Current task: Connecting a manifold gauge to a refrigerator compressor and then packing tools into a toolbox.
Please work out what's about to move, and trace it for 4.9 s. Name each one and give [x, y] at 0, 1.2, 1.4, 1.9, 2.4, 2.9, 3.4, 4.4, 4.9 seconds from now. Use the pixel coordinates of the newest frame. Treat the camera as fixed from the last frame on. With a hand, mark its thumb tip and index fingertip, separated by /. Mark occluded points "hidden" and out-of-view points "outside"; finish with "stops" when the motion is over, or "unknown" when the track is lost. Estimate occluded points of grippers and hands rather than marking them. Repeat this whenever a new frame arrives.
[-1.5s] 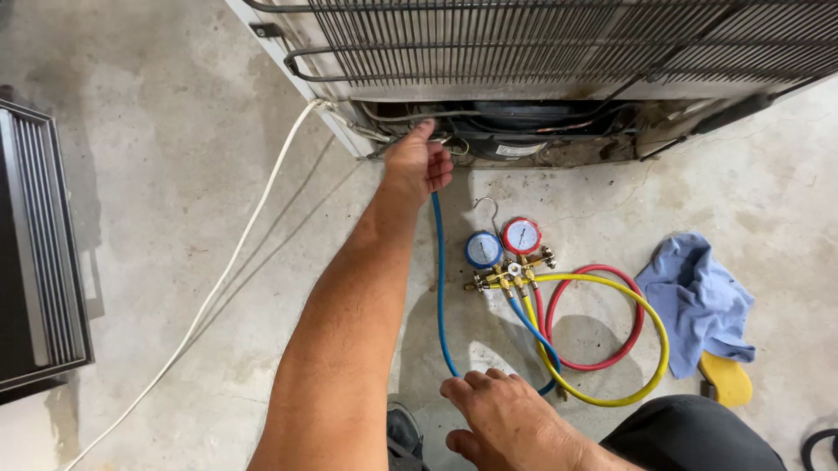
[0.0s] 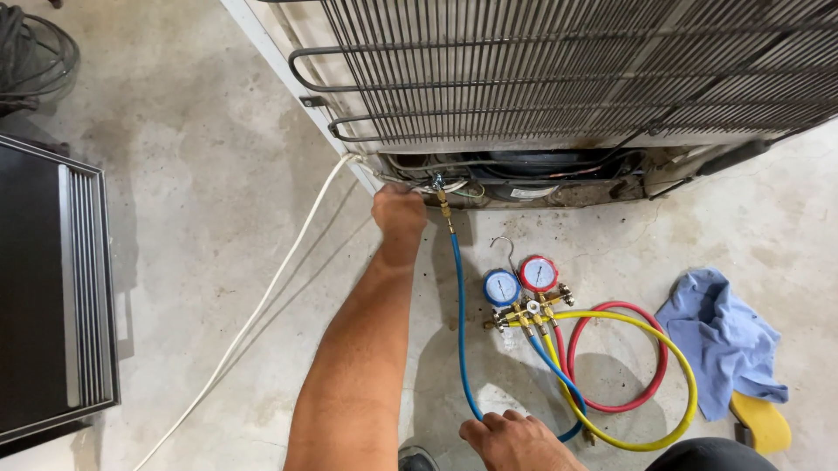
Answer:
small metal hex key: [423, 190] [441, 194] [445, 195] [425, 185] [441, 197] [418, 184] [450, 188] [428, 189] [436, 189]
left hand: [416, 200]/[408, 194] [458, 229]/[439, 168] [463, 250]/[457, 195] [446, 223]/[409, 176] [457, 249]/[442, 207] [440, 198]/[404, 178] [469, 221]/[463, 190] [426, 179]/[435, 196] [433, 188]/[443, 194]
right hand: [478, 452]/[470, 433] outside/[472, 435] outside/[469, 432] outside/[470, 432] outside/[468, 432] outside/[469, 433] outside/[468, 430] stops

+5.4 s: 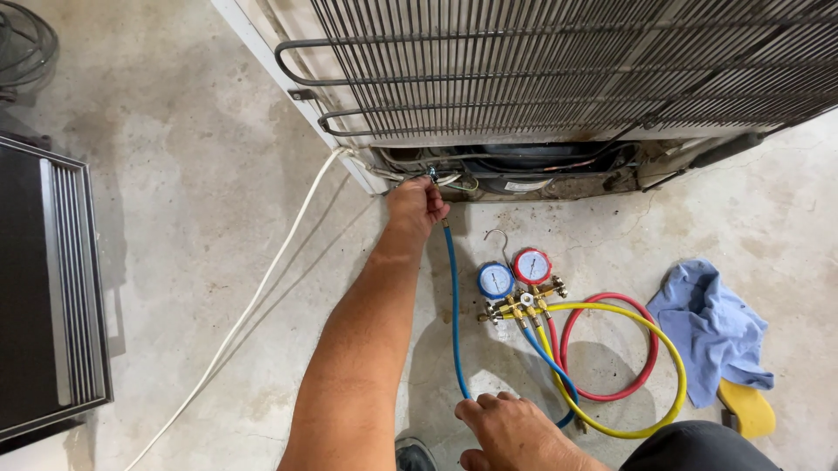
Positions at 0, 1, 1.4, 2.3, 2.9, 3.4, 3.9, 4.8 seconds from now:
blue cloth: [707, 328] [707, 328] [707, 328] [697, 319] [744, 306] [649, 289] [643, 278] [779, 262]
left hand: [425, 179]/[435, 185] [431, 182]/[434, 184] [428, 184]/[428, 187] [528, 269]/[508, 273] [610, 308]/[601, 313] [607, 263]/[625, 291] [584, 196]/[633, 232] [578, 203]/[590, 174]
right hand: [466, 461]/[465, 417] [467, 459]/[467, 417] [461, 457]/[467, 415] [702, 335]/[720, 320] [836, 296]/[817, 289] [723, 337]/[700, 323] [743, 303]/[673, 284] outside

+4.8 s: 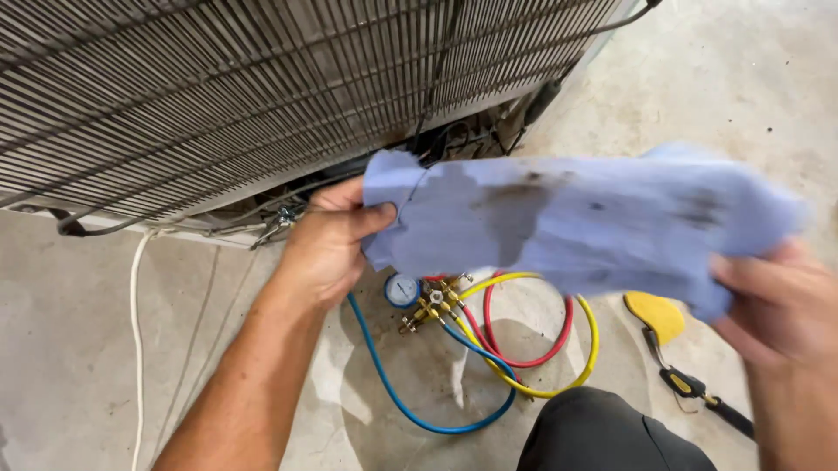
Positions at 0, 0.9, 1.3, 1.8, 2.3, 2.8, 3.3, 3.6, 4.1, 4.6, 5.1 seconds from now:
blue cloth: [576, 225] [566, 225] [542, 228] [550, 284] [551, 253] [501, 295] [515, 250] [527, 231] [655, 265] [613, 281] [623, 278]
yellow sponge: [656, 315] [656, 315] [656, 315] [656, 315] [656, 315] [646, 291] [615, 266] [544, 274] [672, 252] [622, 268] [632, 268]
left hand: [396, 218]/[403, 183] [373, 202]/[384, 181] [545, 255]/[552, 207] [513, 258]/[500, 216] [561, 235]/[526, 206] [496, 245]/[489, 250] [513, 232]/[521, 225] [527, 228]/[534, 241] [520, 266]/[519, 270] [496, 294]/[495, 298] [578, 424]/[577, 431]
right hand: [707, 270]/[690, 205] [746, 215]/[771, 253] [594, 278]/[564, 223] [618, 241]/[596, 229] [561, 277]/[569, 213] [631, 300]/[662, 272] [607, 271]/[606, 255] [530, 277]/[573, 215] [683, 239]/[684, 241] [627, 270]/[654, 277] outside

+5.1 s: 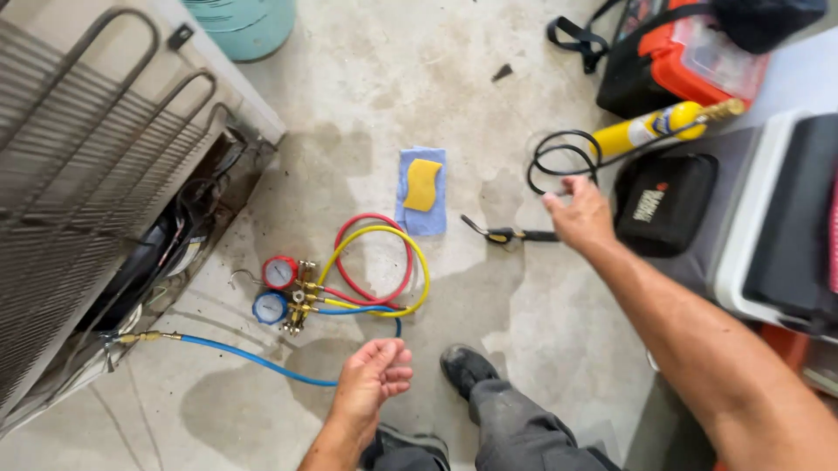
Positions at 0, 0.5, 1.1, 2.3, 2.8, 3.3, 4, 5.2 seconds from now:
yellow gas cylinder torch with black hose: [648, 130] [648, 130] [629, 155] [616, 436] outside outside outside [442, 463]
left hand: [394, 346]/[401, 346] outside [510, 436]/[506, 437] [521, 392]/[460, 372] [525, 407]/[509, 368] [580, 413]/[572, 425] outside outside/[472, 463]
right hand: [546, 195]/[564, 182] [722, 199]/[741, 190] [698, 137]/[706, 129] outside unknown

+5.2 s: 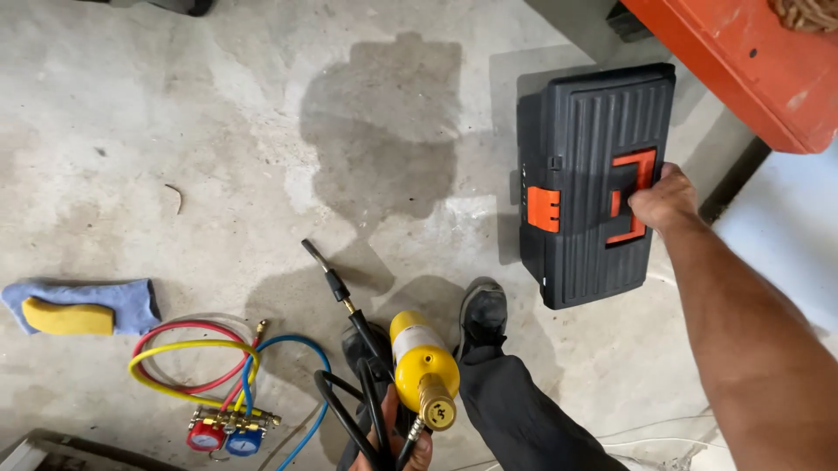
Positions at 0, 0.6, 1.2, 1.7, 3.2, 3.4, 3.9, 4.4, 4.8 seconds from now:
yellow gas cylinder torch with black hose: [422, 360] [401, 364] [398, 359] [400, 363] [464, 348] [471, 343] [585, 241] [547, 207] [542, 197]
black toolbox with orange latch and handle: [597, 183] [555, 170] [551, 166] [556, 169] [590, 159] stops
left hand: [428, 441]/[389, 393] [405, 420]/[369, 390] [405, 413]/[366, 392] [408, 416]/[369, 391] [448, 397]/[429, 357] [438, 392]/[431, 364] [431, 370]/[446, 366] [442, 359]/[451, 354] [447, 354]/[455, 359]
right hand: [642, 202]/[645, 182] [609, 168]/[612, 127] [561, 216]/[559, 161] [505, 253]/[504, 249] [509, 367]/[490, 300] [484, 366]/[491, 304] [569, 271]/[587, 212] [533, 224]/[560, 167] [516, 214]/[550, 164]

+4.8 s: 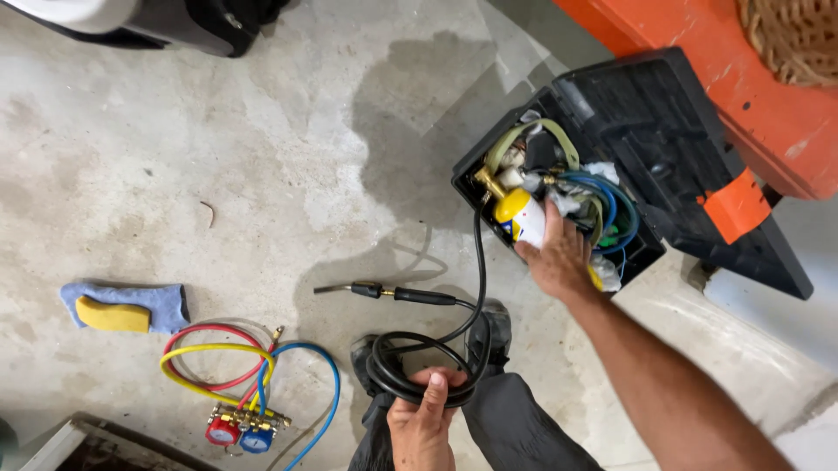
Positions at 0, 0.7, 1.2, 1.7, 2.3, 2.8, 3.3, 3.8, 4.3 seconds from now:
yellow gas cylinder torch with black hose: [537, 229] [542, 255] [541, 256] [544, 252] [554, 264] [570, 261] [594, 262] [599, 276] [572, 253]
left hand: [436, 371]/[444, 377] [439, 385]/[461, 385] [409, 386]/[453, 378] [414, 344]/[436, 356] [447, 364]/[425, 324] [484, 367]/[501, 336] [548, 346]/[552, 325] [592, 332]/[590, 275] [582, 284]/[548, 271]
right hand: [514, 241]/[551, 195] [491, 344]/[487, 311] [494, 389]/[485, 358] [549, 362]/[533, 341] [515, 351]/[502, 344] [557, 338]/[617, 293] [555, 350]/[570, 307] [621, 307]/[629, 293] [622, 240]/[631, 220]

